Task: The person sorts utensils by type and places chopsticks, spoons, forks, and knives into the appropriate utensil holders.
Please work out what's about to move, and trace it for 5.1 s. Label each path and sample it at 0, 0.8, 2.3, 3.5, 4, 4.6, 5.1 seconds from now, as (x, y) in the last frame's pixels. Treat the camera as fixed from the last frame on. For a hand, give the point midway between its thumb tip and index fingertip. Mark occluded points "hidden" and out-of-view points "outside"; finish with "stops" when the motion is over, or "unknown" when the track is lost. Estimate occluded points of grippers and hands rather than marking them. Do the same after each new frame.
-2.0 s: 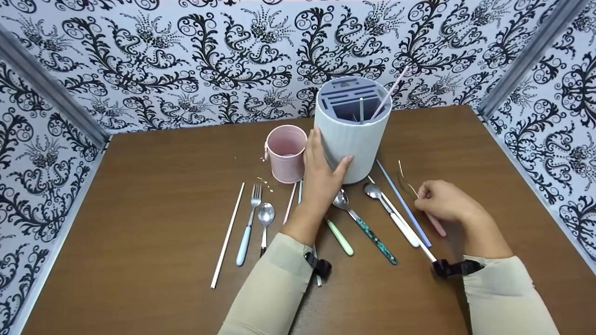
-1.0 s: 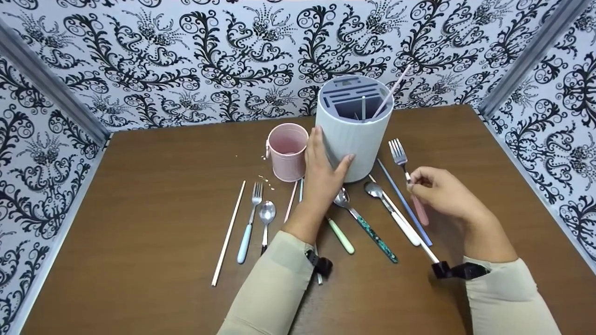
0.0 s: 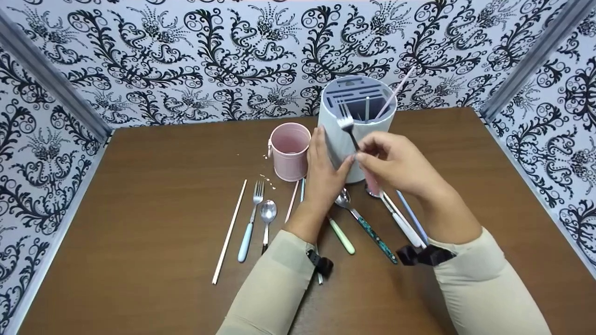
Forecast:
pink-handled fork: (359, 152) (365, 74) (361, 78) (343, 100) stops
right hand: (359, 160) (362, 77) (355, 87) (363, 87) (377, 94) (396, 122) (401, 156)

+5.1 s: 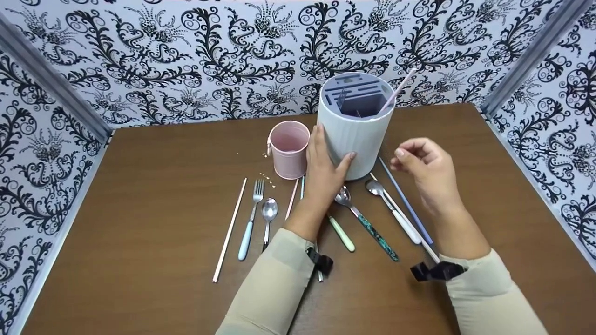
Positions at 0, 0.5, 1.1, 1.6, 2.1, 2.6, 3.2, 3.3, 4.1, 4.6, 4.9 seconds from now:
blue chopstick: (405, 199) (405, 199) (405, 199) (405, 199) (405, 199) (406, 199) (407, 199) (407, 199) (411, 193) (411, 184) (413, 172)
right hand: (400, 152) (397, 165) (403, 177) (402, 191) (402, 198) (406, 198) (406, 198) (406, 198) (410, 190) (411, 182) (413, 172)

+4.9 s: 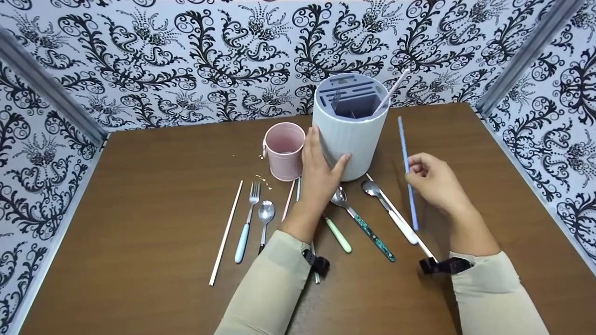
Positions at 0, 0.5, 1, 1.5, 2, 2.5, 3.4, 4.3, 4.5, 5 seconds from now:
blue chopstick: (408, 173) (425, 130) (457, 71) (469, 52) (441, 52) (419, 61) (406, 69) (380, 89) stops
right hand: (408, 173) (421, 132) (449, 75) (465, 51) (434, 57) (405, 75) (394, 87) (400, 89) (403, 91) (402, 111)

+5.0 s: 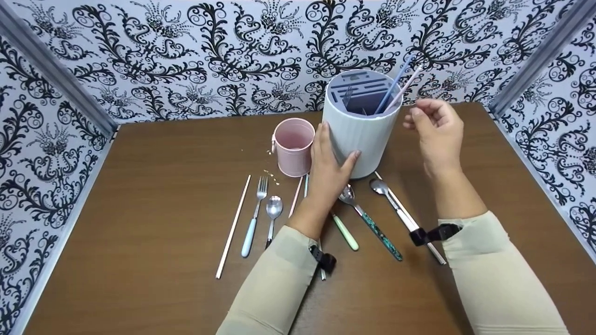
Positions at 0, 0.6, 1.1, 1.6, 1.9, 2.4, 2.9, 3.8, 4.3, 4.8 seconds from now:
white chopstick: (408, 216) (408, 216) (408, 216) (408, 216) (408, 216) (408, 216) (409, 216) (412, 215) (414, 214) (417, 205)
right hand: (415, 109) (410, 141) (402, 158) (401, 164) (400, 173) (400, 196) (401, 202) (404, 208) (405, 210) (409, 198)

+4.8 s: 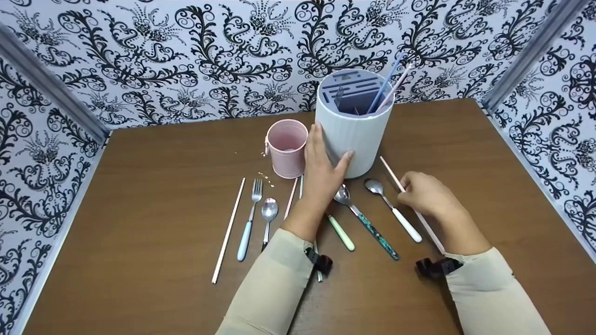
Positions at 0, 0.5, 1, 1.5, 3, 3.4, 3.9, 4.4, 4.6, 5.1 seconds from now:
white chopstick: (412, 204) (412, 192) (410, 165) (419, 116) (429, 57) (417, 65) (407, 72) (393, 85) stops
right hand: (404, 196) (408, 184) (409, 163) (416, 117) (421, 61) (409, 73) (398, 85) (398, 84) (400, 86) (402, 92)

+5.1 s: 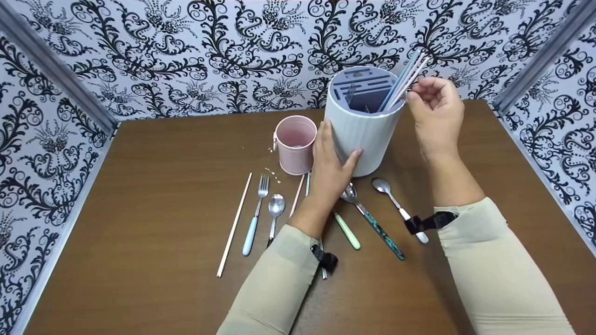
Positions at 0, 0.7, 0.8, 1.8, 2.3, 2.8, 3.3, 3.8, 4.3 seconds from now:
right hand: (415, 91) (412, 113) (411, 119) (407, 154) (403, 161) (402, 171) (400, 188) (402, 209) (403, 212)

